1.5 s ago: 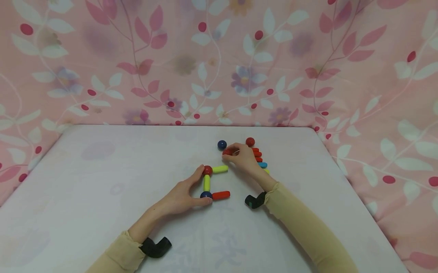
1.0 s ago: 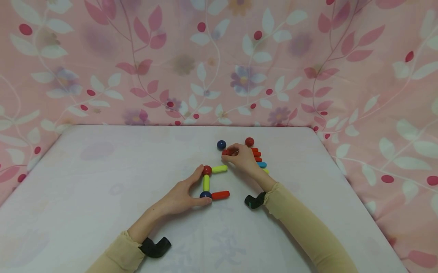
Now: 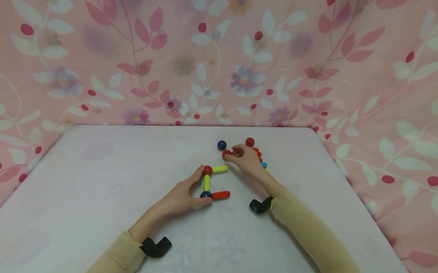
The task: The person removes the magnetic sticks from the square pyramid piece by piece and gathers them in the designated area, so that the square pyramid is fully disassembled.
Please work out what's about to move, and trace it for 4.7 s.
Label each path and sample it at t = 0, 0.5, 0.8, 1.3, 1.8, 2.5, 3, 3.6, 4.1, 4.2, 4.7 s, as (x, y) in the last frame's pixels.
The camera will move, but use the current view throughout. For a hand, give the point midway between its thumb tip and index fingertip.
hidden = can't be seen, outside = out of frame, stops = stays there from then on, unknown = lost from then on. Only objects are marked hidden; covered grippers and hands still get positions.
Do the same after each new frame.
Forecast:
yellow magnetic stick: (220, 168) (220, 168) (220, 169) (220, 170) (221, 172) (221, 174) (221, 175) (244, 180) (262, 181) stops
right hand: (227, 153) (225, 164) (222, 170) (220, 172) (214, 175) (213, 176) (213, 178) (238, 183) (260, 182) (263, 182) (267, 180)

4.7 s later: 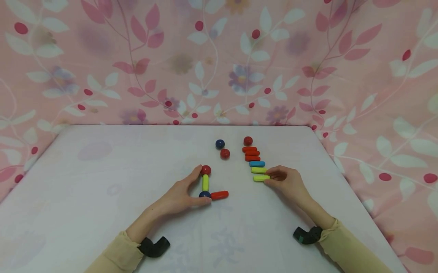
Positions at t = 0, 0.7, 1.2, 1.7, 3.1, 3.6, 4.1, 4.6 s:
right hand: (264, 178) (265, 178) (267, 175) (246, 165) (214, 197) (210, 197) stops

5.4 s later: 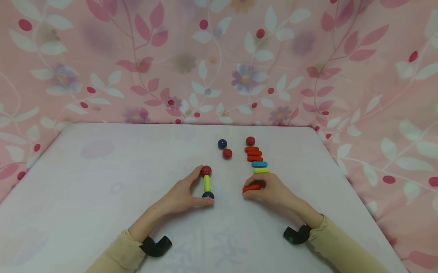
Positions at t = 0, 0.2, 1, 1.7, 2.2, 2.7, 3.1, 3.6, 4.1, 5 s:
red magnetic stick: (252, 188) (261, 186) (270, 183) stops
red magnetic ball: (206, 171) (206, 171) (206, 171) (206, 171) (206, 171) (206, 171) (207, 171) (223, 174) (235, 182) (233, 185)
yellow magnetic stick: (207, 184) (207, 184) (207, 184) (207, 184) (207, 184) (207, 184) (208, 185) (217, 185) (222, 186) (219, 187)
dark blue magnetic ball: (208, 196) (208, 196) (208, 196) (208, 196) (208, 196) (208, 196) (208, 197) (209, 197) (208, 189) (204, 187)
right hand: (243, 193) (254, 189) (269, 183) (270, 180) (252, 168) (211, 169) (204, 171) (218, 174) (230, 185) (226, 189)

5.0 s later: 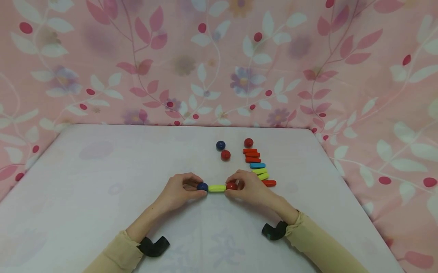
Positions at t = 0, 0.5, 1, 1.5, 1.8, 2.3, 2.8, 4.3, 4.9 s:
red magnetic ball: (231, 186) (231, 185) (234, 180) (233, 165) (230, 162) (228, 165) stops
right hand: (224, 190) (226, 190) (227, 183) (229, 166) (227, 163) (225, 166) (225, 166) (229, 164) (213, 190)

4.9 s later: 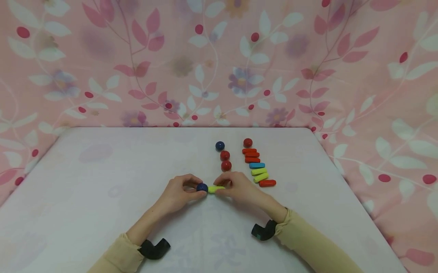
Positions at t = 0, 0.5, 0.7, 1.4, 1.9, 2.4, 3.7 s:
yellow magnetic stick: (216, 190) (216, 191) (216, 191) (217, 190) (224, 186) (236, 181) (237, 180)
dark blue magnetic ball: (202, 188) (202, 188) (203, 188) (202, 188) (203, 189) (202, 188) (201, 176)
left hand: (203, 189) (203, 189) (203, 189) (203, 190) (203, 190) (203, 189) (200, 175)
right hand: (213, 190) (207, 193) (206, 194) (207, 193) (214, 189) (229, 184) (229, 182)

